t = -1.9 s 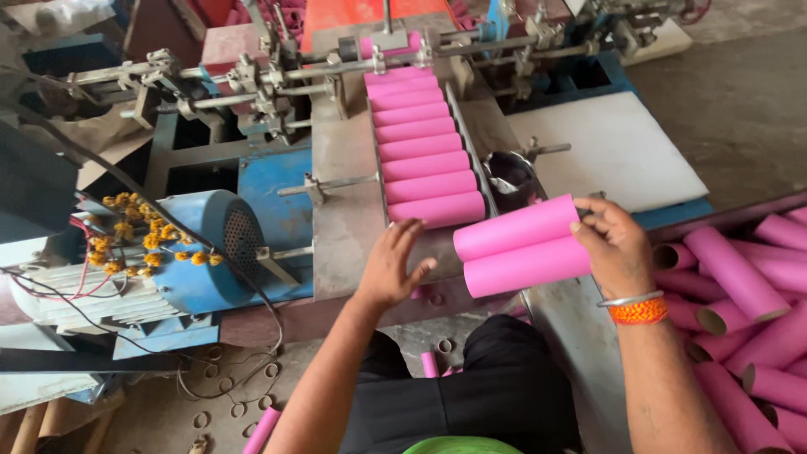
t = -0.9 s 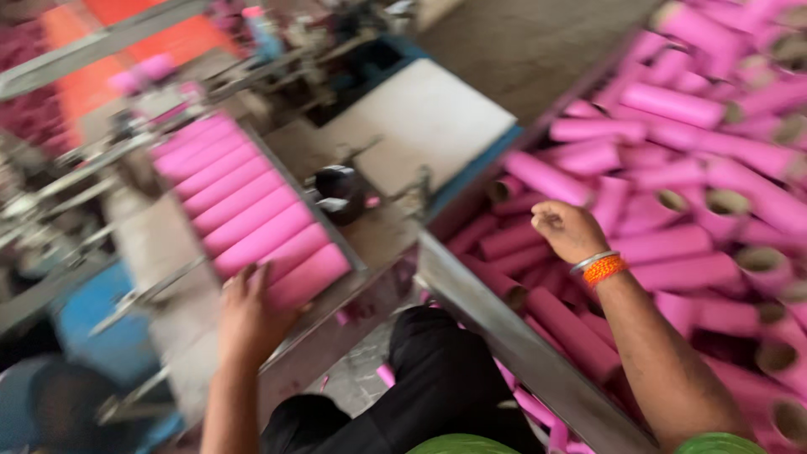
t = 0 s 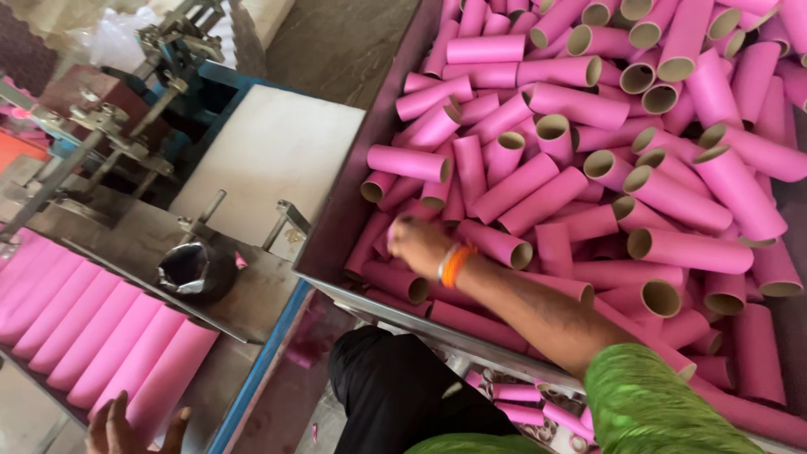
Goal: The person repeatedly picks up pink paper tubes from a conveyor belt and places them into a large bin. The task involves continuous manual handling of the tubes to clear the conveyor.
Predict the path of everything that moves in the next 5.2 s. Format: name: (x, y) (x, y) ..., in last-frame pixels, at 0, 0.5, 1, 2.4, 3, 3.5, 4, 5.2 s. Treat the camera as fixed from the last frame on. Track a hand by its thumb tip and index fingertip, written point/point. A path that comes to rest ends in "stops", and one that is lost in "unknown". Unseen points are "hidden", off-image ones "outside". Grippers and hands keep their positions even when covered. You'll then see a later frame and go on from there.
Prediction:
pair of pink paper tubes: (156, 372) (144, 359) (118, 376) (48, 344) stops
pair of pink paper tubes: hidden (381, 249) (323, 230) (157, 380) (137, 374) (121, 370) (96, 388) (56, 334)
pair of pink paper tubes: hidden hidden hidden (477, 243) (517, 189) (432, 200) (233, 327) (155, 381)
left hand: (183, 405)/(123, 401) (184, 409)/(122, 394) (169, 417)/(108, 409) (181, 413)/(116, 402) (183, 417)/(120, 406) (185, 409)/(112, 392) (151, 435)/(106, 418) (169, 421)/(95, 398)
right hand: (393, 252)/(392, 251) (385, 287)/(381, 277) (364, 196)/(352, 155) (500, 237)/(497, 236) (555, 194)/(559, 189) (478, 172)/(468, 166) (239, 282)/(223, 275) (498, 228)/(511, 206)

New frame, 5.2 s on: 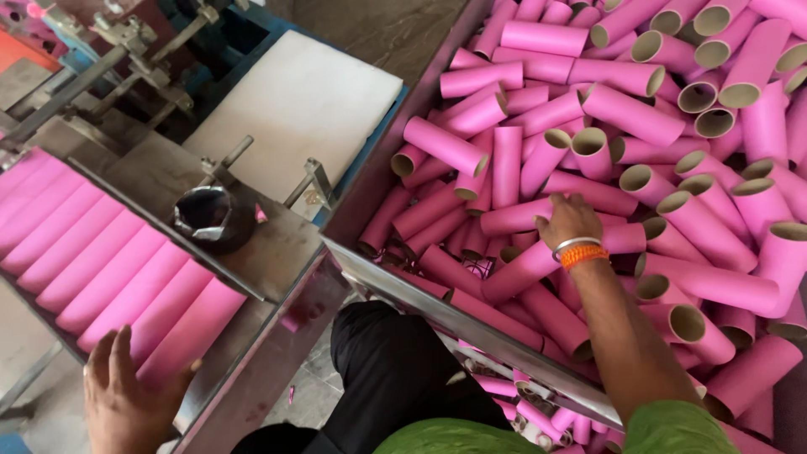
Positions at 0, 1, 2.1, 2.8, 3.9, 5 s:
pair of pink paper tubes: (179, 324) (160, 297) (125, 276) stops
pair of pink paper tubes: (520, 227) (506, 216) (233, 278) (187, 308) (169, 295) (139, 252)
pair of pink paper tubes: hidden hidden hidden hidden (478, 142) (229, 283)
left hand: (192, 365)/(123, 334) (193, 355)/(132, 332) (222, 362)/(130, 318) (211, 350)/(142, 312) (213, 339)/(152, 312) (229, 358)/(138, 317)
right hand: (535, 221)/(552, 201) (533, 188)/(534, 170) (219, 251)/(211, 240) (488, 200)/(488, 196) (465, 168)/(474, 150) (233, 243)/(242, 233)

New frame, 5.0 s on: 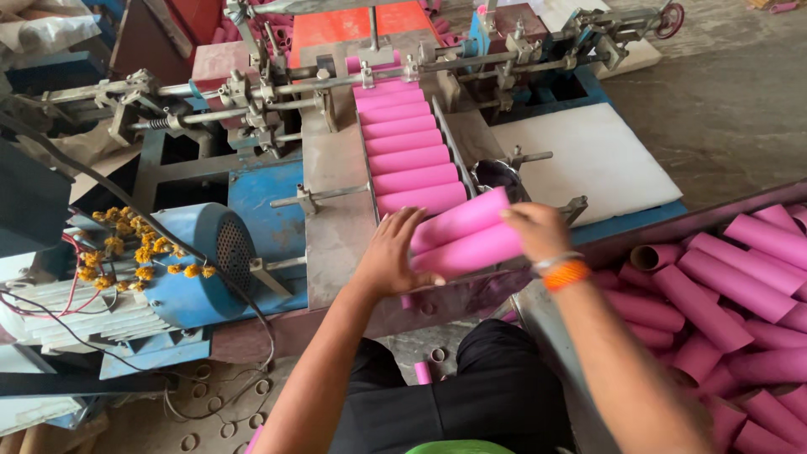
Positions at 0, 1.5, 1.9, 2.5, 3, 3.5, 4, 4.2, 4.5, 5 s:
pair of pink paper tubes: (464, 236) (457, 212) (457, 212) (425, 209) (414, 170) stops
pair of pink paper tubes: hidden (755, 309) (759, 314) (503, 251) (442, 243) (437, 229) (451, 234) (479, 229) (466, 197) (466, 197)
pair of pink paper tubes: hidden hidden hidden hidden hidden hidden hidden (663, 280) (696, 292) (792, 317)
right hand: (502, 214)/(507, 213) (780, 336)/outside (791, 320)/outside (552, 227)/(557, 205) (470, 221)/(470, 208) (669, 313)/(699, 304) (661, 301)/(675, 282) (642, 285)/(640, 273) (702, 293)/(696, 294) outside

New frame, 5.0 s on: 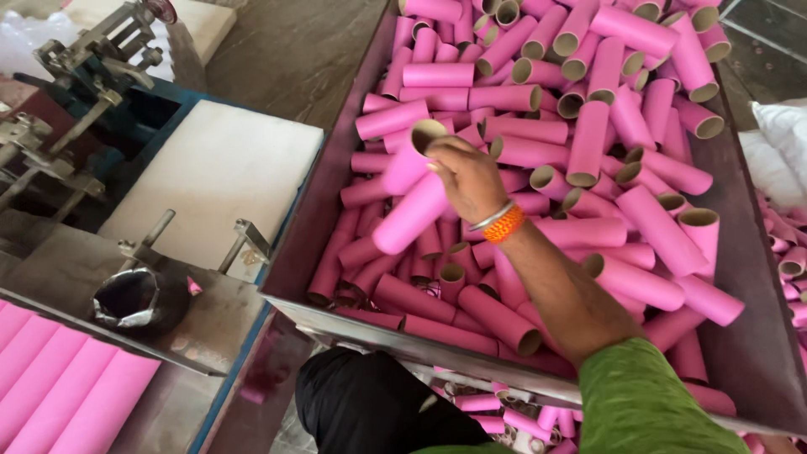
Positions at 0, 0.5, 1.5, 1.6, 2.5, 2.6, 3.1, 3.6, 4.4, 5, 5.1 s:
pair of pink paper tubes: (414, 187) (264, 256) (145, 369) (149, 372) (129, 350) (129, 350) (108, 367) (72, 379) (37, 316) stops
pair of pink paper tubes: hidden hidden hidden hidden (387, 262) (390, 245) (239, 278) (215, 323) (137, 384) (129, 380) (125, 367)
left hand: (426, 437)/(420, 397) outside/(202, 450) (182, 405)/(106, 377) (179, 404)/(111, 383) unknown
right hand: (431, 164)/(427, 155) (286, 208)/(279, 186) (427, 215)/(433, 200) (421, 212)/(426, 191) (407, 221)/(401, 214) (399, 204)/(390, 195) (228, 237)/(212, 220) (203, 290)/(191, 274) (389, 236)/(390, 221) (384, 223)/(384, 199) (382, 224)/(381, 202)

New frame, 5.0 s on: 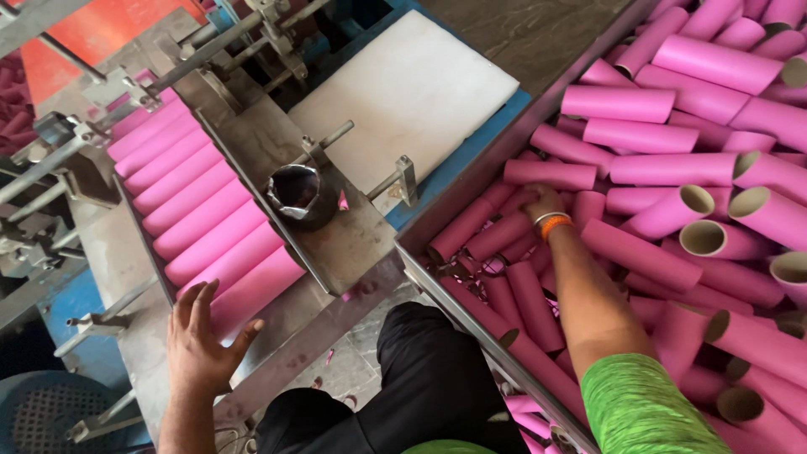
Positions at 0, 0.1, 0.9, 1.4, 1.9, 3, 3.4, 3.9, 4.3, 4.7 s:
pair of pink paper tubes: (242, 280) (242, 268) (235, 262) (223, 260) (194, 224) stops
pair of pink paper tubes: (504, 227) (503, 227) (473, 247) (522, 155) (279, 267) (253, 264) (247, 265) (249, 272) (242, 268) (206, 228)
pair of pink paper tubes: hidden hidden hidden hidden hidden (617, 243) (583, 262) (359, 247) (330, 277) (297, 274)
left hand: (259, 322)/(212, 282) (260, 322)/(213, 282) (261, 321)/(211, 283) (264, 323)/(203, 284) (275, 341)/(200, 286) (280, 332)/(234, 292) (277, 335)/(232, 295) (282, 349)/(215, 298) (282, 368)/(212, 298) (296, 353)/(237, 283)
right hand: (513, 208)/(524, 180) (510, 208)/(519, 182) (484, 227)/(476, 218) (568, 132)/(571, 117) (257, 255)/(254, 244) (674, 212)/(689, 187) (589, 214)/(589, 208) (392, 224)/(386, 193) (332, 249)/(324, 228) (292, 269)/(282, 255)

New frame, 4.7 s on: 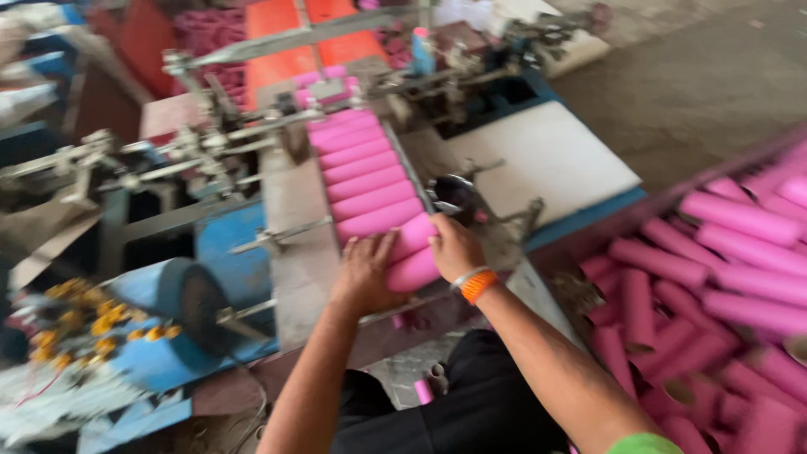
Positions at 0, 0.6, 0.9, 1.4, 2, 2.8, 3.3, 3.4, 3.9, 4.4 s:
pair of pink paper tubes: (414, 253) (387, 249) (387, 250) (386, 231) (387, 237) (376, 203) stops
pair of pink paper tubes: hidden hidden (641, 301) (587, 325) (558, 242) (420, 267) (402, 255) (406, 260) (391, 250) (386, 241)
left hand: (411, 304)/(392, 230) (403, 290)/(387, 232) (403, 285)/(388, 233) (407, 282)/(390, 230) (411, 280)/(382, 235) (413, 312)/(394, 247) (408, 301)/(388, 239) (408, 301)/(391, 240) (389, 279)/(370, 234) (383, 268)/(362, 226)
right hand: (433, 236)/(432, 222) (658, 346)/(664, 316) (631, 328)/(648, 316) (629, 350)/(613, 325) (638, 238)/(627, 211) (458, 252)/(447, 241) (688, 401)/(693, 381) (685, 442)/(694, 421) (757, 414)/(750, 388) (688, 375)/(684, 375)

